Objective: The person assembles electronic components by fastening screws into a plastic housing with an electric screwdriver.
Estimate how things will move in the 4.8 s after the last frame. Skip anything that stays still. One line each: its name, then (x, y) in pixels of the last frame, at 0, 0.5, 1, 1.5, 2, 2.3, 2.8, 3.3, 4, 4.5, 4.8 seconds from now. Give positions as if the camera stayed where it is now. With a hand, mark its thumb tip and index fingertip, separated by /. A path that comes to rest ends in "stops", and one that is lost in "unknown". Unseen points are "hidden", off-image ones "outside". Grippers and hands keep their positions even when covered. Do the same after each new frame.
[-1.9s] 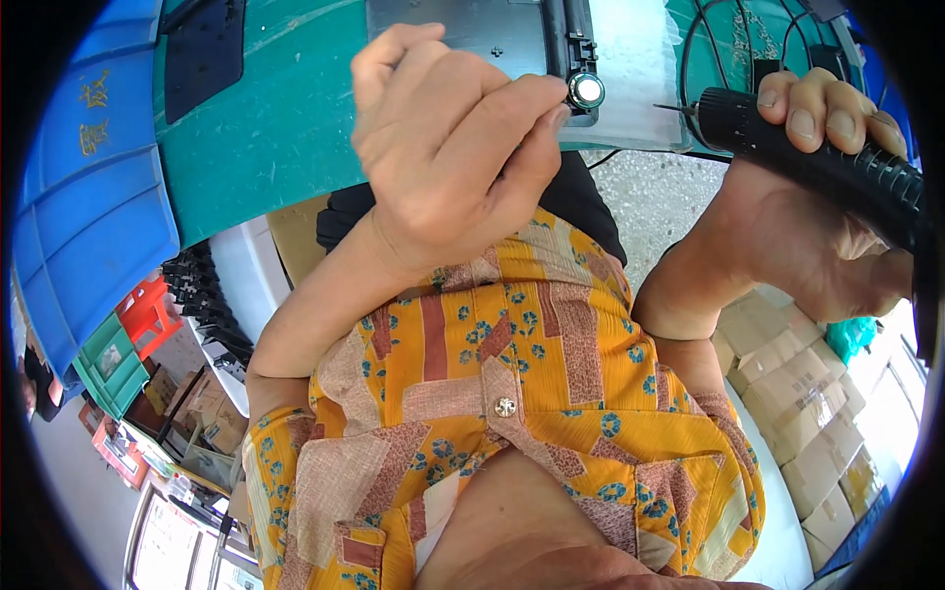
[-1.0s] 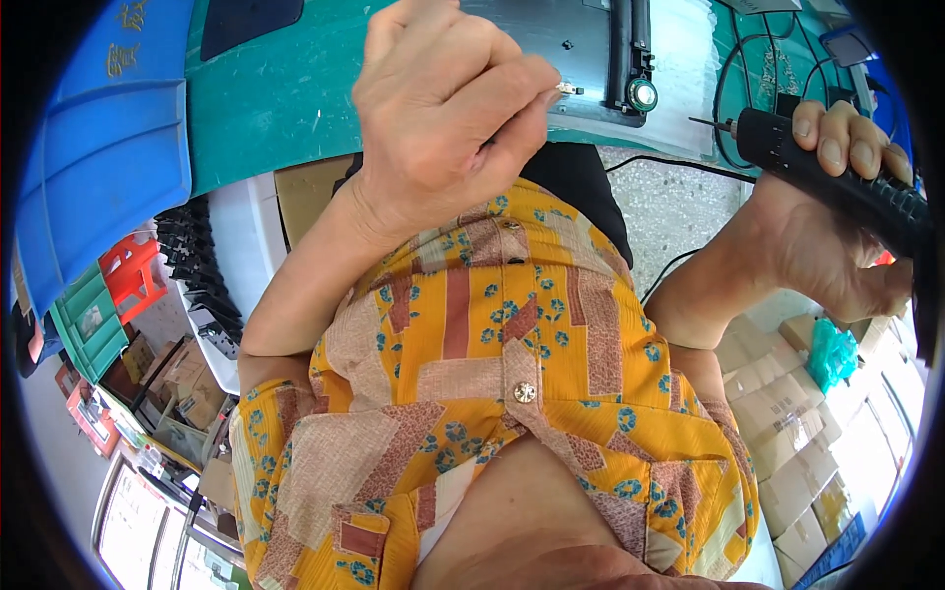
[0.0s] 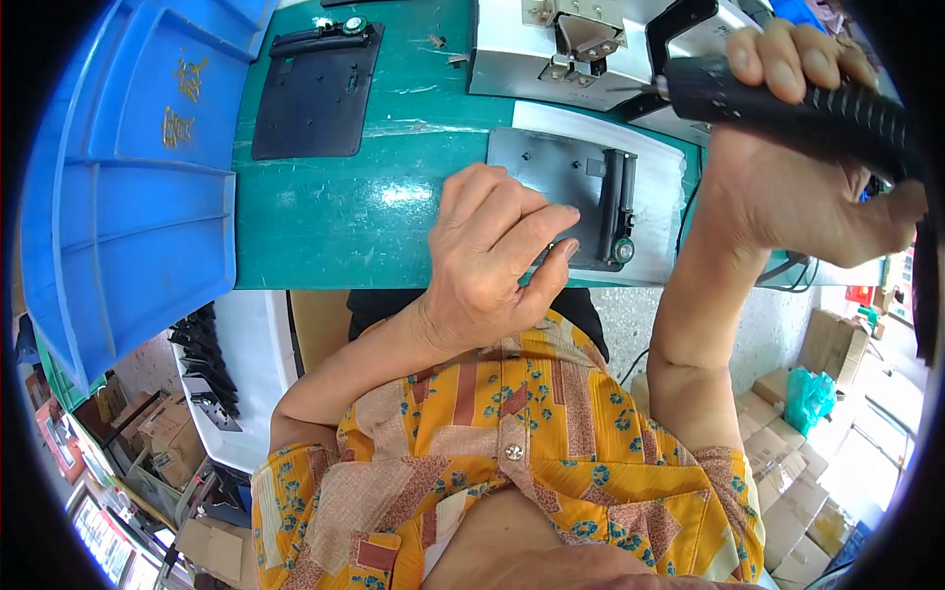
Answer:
black electric screwdriver: (797, 115) (781, 66) (774, 54) (701, 44) (808, 241) (799, 247) (788, 245) (782, 240) (771, 272) (811, 221) (803, 78)
black plastic housing plate with hinge: (564, 196) (564, 196) (564, 196) (564, 196) (582, 194) (590, 194) (589, 199) (585, 197) stops
left hand: (556, 244)/(566, 222) (571, 252)/(587, 231) unknown
right hand: (887, 214)/(823, 87) (892, 191)/(824, 68) (890, 187)/(817, 59) (877, 151)/(822, 58) (875, 346)/(846, 227) (863, 348)/(836, 239) (856, 356)/(828, 247) (855, 367)/(829, 251) (844, 432)/(810, 259) (887, 379)/(869, 196) unknown

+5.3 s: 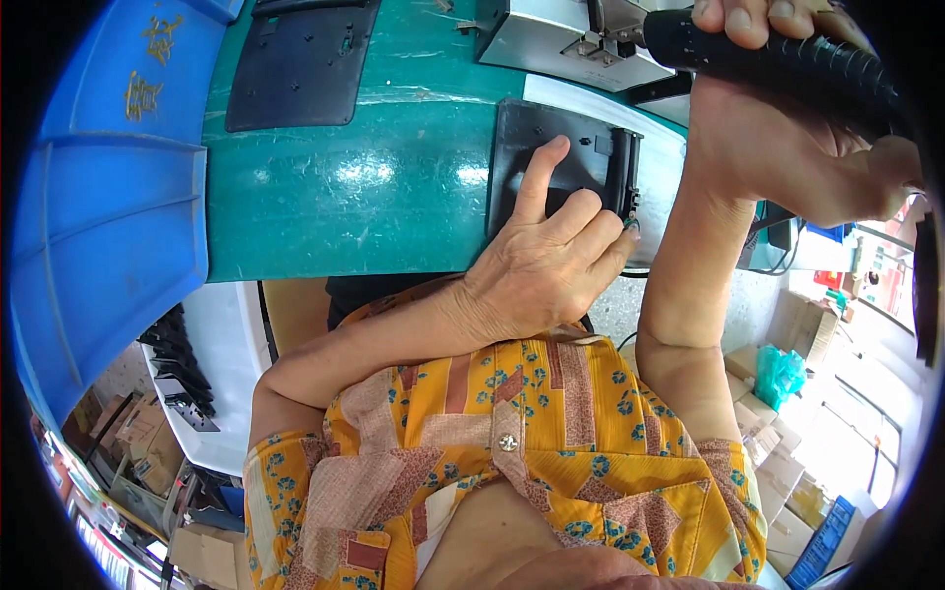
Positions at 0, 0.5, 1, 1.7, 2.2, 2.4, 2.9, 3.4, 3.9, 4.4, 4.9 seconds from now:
black electric screwdriver: (783, 62) (777, 56) (780, 59) (772, 268) (762, 271) (759, 267) (756, 271) (750, 290) (744, 301) (752, 249) (730, 252)
black plastic housing plate with hinge: (565, 174) (566, 172) (570, 171) (590, 183) (594, 194) (593, 195) (595, 195) (596, 190) (589, 185) (553, 181) (553, 181)
left hand: (598, 261)/(623, 237) (596, 257)/(621, 237) (596, 258)/(626, 235) (595, 209)/(626, 208) (583, 213)/(619, 216) (582, 214)/(622, 217) (590, 218)/(625, 218) (607, 214)/(632, 215) (594, 213)/(627, 214) (516, 214)/(529, 208) (527, 213)/(535, 215)
right hand: (907, 236)/(849, 67) (905, 239)/(848, 63) (894, 236)/(850, 80) (830, 386)/(825, 293) (814, 389)/(806, 281) (815, 387)/(808, 275) (809, 416)/(809, 298) (796, 446)/(800, 313) (790, 443)/(781, 310) (809, 379)/(801, 272) (794, 363)/(775, 265)

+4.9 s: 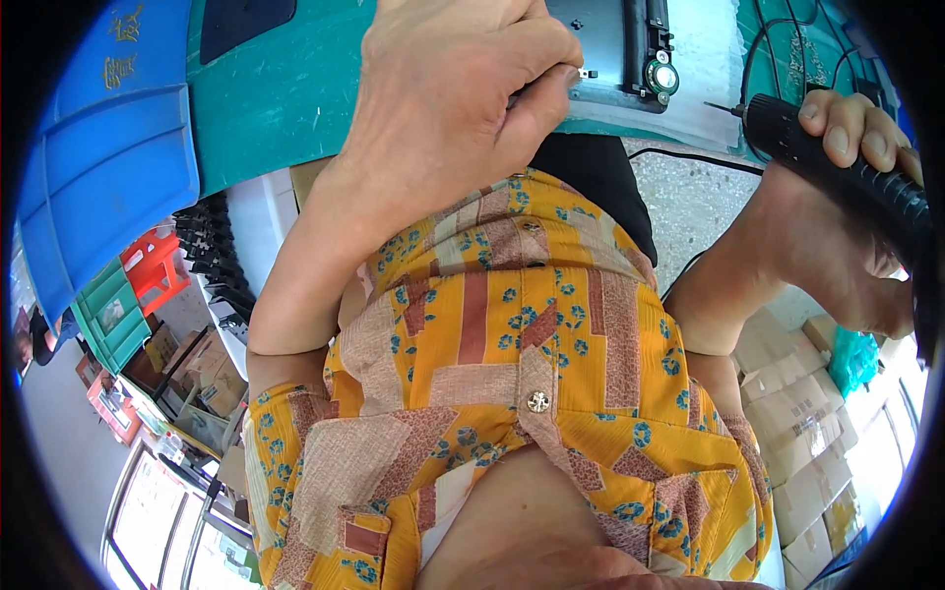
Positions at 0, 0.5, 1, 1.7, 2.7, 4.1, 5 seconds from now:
black electric screwdriver: (842, 170) (826, 163) (851, 181) (869, 189) hidden hidden hidden
left hand: (541, 70)/(548, 70) (531, 66)/(525, 69) (541, 83)/(568, 59) (554, 91)/(576, 75) (542, 112)/(560, 87) (553, 102)/(566, 85) (555, 99)/(563, 83)
right hand: (896, 366)/(899, 201) (901, 338)/(887, 168) (907, 379)/(905, 188) unknown

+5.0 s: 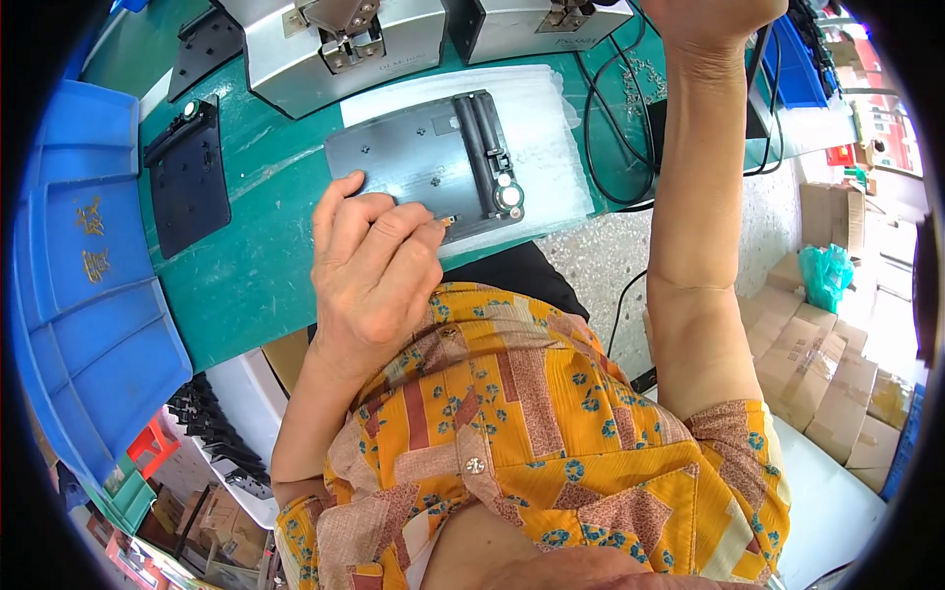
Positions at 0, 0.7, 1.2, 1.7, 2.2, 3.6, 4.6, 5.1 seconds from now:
black electric screwdriver: hidden outside (719, 52) (651, 146) (621, 169) (580, 301) (823, 61) (800, 13)

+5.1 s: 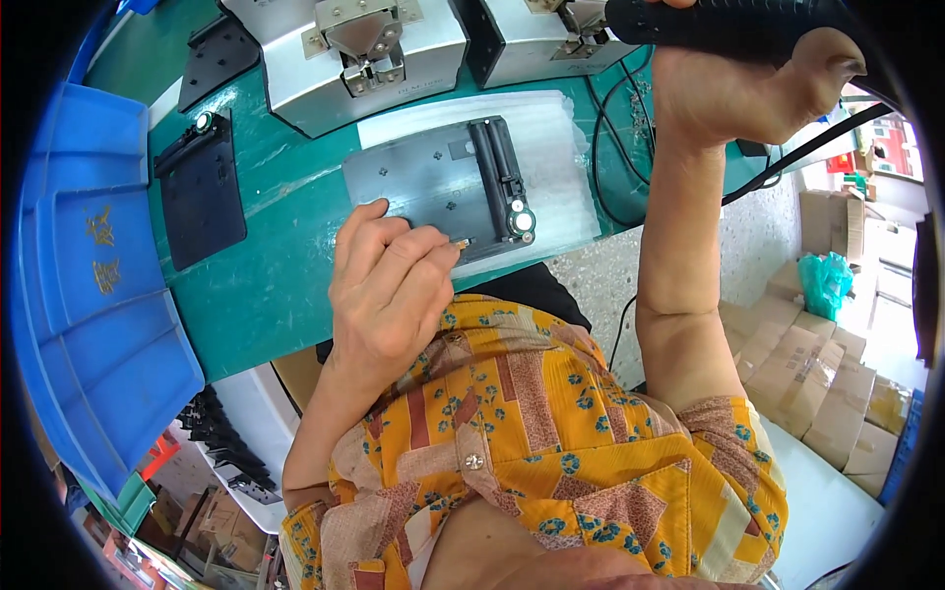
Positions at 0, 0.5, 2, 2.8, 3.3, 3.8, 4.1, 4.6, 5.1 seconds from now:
black electric screwdriver: (746, 29) (688, 25) (542, 186) (544, 233) (613, 189) (649, 148) (627, 153) (571, 179) (527, 171)
left hand: (439, 266)/(445, 250) (438, 259)/(444, 246) (438, 271)/(430, 251) (441, 261)/(434, 252) (436, 255)/(436, 246) (410, 247)/(418, 235) (401, 255)/(416, 237) (402, 259)/(403, 247) (406, 263)/(403, 250)
right hand: (862, 85)/outside (814, 5)/outside (777, 330)/(544, 189) (727, 475)/(460, 248) (739, 294)/(569, 153) (755, 184)/(650, 99) (744, 221)/(634, 112) (744, 230)/(586, 139) (751, 246)/(525, 171)

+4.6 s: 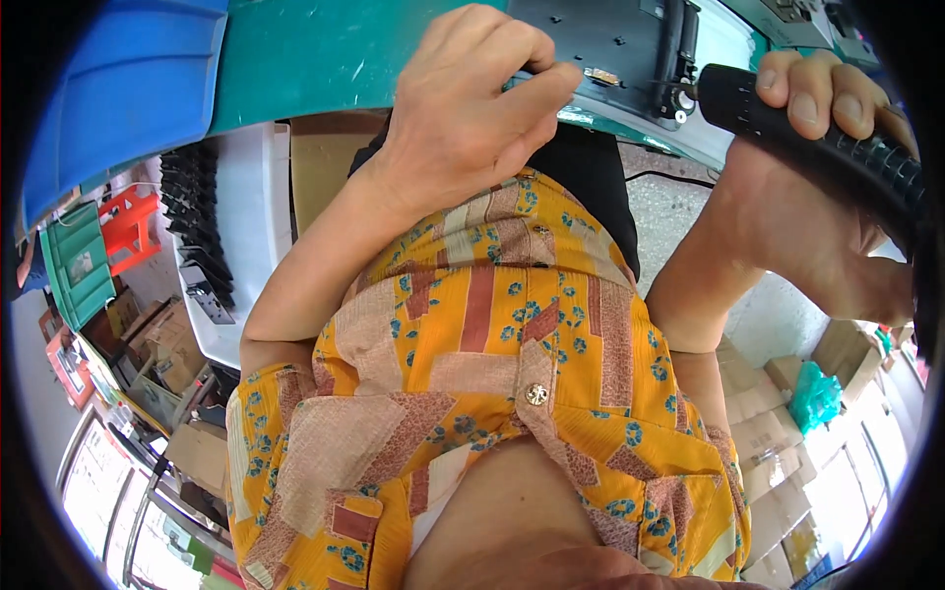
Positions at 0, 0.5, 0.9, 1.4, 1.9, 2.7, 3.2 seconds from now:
black electric screwdriver: (820, 145) (809, 103) (821, 113) (838, 138) (897, 201) (856, 153) (825, 125)
black plastic housing plate with hinge: (605, 41) (605, 41) (605, 41) (605, 41) (605, 41) (573, 43) (245, 238)
left hand: (552, 96)/(573, 79) (570, 98)/(587, 78) (579, 109)/(591, 81) (588, 115)/(595, 77) (582, 99)/(596, 68) (536, 109)/outside (287, 268)/(220, 244)

